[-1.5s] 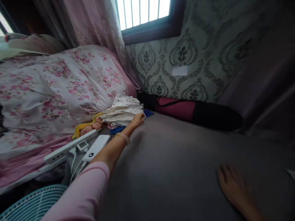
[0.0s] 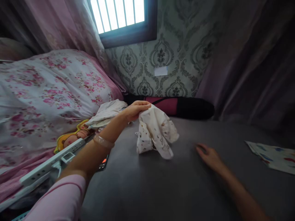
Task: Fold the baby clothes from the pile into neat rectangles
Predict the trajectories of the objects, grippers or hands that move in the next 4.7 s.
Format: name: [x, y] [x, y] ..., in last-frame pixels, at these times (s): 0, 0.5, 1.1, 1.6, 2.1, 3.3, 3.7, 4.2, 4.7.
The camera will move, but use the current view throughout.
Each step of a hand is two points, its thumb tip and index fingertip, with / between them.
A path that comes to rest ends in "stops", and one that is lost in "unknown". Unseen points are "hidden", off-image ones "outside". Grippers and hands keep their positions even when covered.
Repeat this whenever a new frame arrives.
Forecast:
white baby shirt with hippo print: [156, 130] [169, 155] [189, 163] [188, 163] [194, 164] [192, 163] [192, 161] [182, 147] [177, 121]
left hand: [152, 106]/[152, 108] [180, 127]/[180, 127] [179, 140]/[186, 139] [180, 138]/[183, 138] [188, 158]/[181, 150] [174, 140]/[173, 138] [175, 137]/[174, 137] [165, 124]/[161, 125] [160, 106]/[159, 107]
right hand: [197, 147]/[195, 145] [183, 135]/[181, 130] [206, 143]/[203, 137] [204, 140]/[199, 140] [211, 138]/[208, 136] [210, 141]/[207, 141] [209, 138]/[206, 139] [209, 129]/[205, 130] [215, 104]/[211, 108]

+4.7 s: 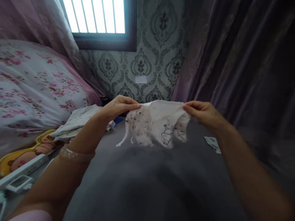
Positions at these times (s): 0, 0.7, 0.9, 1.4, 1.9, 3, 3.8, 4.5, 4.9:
white baby shirt with hippo print: [156, 123] [160, 130] [163, 133] [165, 133] [166, 129] [163, 141] [155, 167] [156, 157] [156, 155]
left hand: [142, 110]/[140, 112] [151, 113]/[150, 111] [152, 112]/[151, 111] [155, 115]/[152, 116] [154, 111]/[151, 112] [138, 114]/[140, 111] [146, 139]/[146, 141] [147, 133]/[147, 134] [142, 134]/[138, 136]
right hand: [180, 109]/[178, 112] [182, 112]/[181, 115] [182, 113]/[182, 115] [186, 114]/[183, 116] [184, 115]/[181, 116] [202, 118]/[196, 116] [168, 142]/[166, 144] [166, 137]/[166, 138] [176, 134]/[177, 144]

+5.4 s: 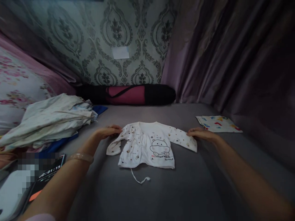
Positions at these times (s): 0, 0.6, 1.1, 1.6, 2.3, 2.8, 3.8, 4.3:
left hand: [124, 132]/[121, 133] [123, 127]/[122, 128] [112, 132]/[109, 132] [100, 129]/[99, 131] [130, 127]/[132, 124] [165, 131]/[165, 127] [170, 134]/[166, 126] [169, 130]/[166, 125]
right hand: [186, 137]/[188, 138] [157, 127]/[154, 126] [131, 129]/[135, 123] [130, 130]/[134, 123] [161, 126]/[163, 122] [190, 135]/[192, 137] [177, 130]/[176, 127] [190, 140]/[193, 136]

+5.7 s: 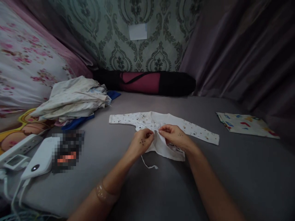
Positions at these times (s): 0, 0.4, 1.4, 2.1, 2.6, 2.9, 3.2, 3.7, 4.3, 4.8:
left hand: [153, 134]/[154, 136] [155, 149]/[157, 154] [153, 119]/[156, 121] [153, 120]/[158, 121] [152, 124]/[156, 122] [155, 123]/[155, 123] [154, 121]/[157, 118] [156, 118]/[153, 118] [153, 115]/[151, 116] [148, 111]/[148, 111]
right hand: [159, 131]/[158, 132] [157, 138]/[156, 142] [161, 122]/[159, 121] [158, 122]/[159, 125] [157, 128]/[158, 129] [159, 127]/[160, 127] [159, 126]/[157, 126] [160, 127]/[157, 129] [176, 117]/[173, 116] [173, 114]/[172, 114]

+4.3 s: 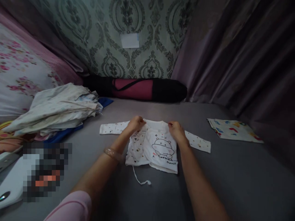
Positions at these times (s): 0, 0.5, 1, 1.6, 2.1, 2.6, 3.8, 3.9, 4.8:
left hand: [145, 124]/[144, 125] [140, 119]/[141, 119] [126, 141]/[124, 144] [132, 162]/[129, 154] [129, 161]/[128, 152] [127, 158]/[128, 151] [146, 168]/[146, 167] [148, 166]/[146, 165] [135, 155]/[137, 157]
right hand: [168, 125]/[166, 124] [165, 122]/[165, 122] [178, 144]/[176, 145] [173, 168]/[174, 158] [174, 167]/[173, 159] [173, 167]/[173, 160] [152, 158]/[149, 156] [153, 155]/[149, 154] [150, 153]/[148, 147]

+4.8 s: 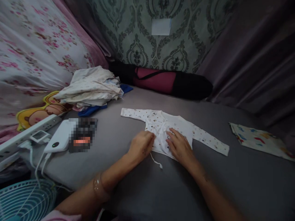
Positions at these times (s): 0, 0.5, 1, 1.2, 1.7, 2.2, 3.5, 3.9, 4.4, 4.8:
left hand: [154, 139]/[154, 141] [146, 135]/[142, 138] [141, 136]/[140, 139] [142, 135]/[141, 135] [169, 133]/[176, 131] [164, 140]/[157, 140] [173, 137]/[169, 127] [174, 141]/[169, 128] [158, 123]/[153, 117] [154, 125]/[153, 121]
right hand: [166, 141]/[164, 136] [151, 137]/[151, 127] [148, 138]/[150, 127] [149, 138]/[150, 127] [172, 143]/[176, 134] [195, 157]/[192, 163] [175, 135]/[178, 128] [175, 123]/[178, 117] [178, 125]/[183, 120] [187, 129]/[194, 126]

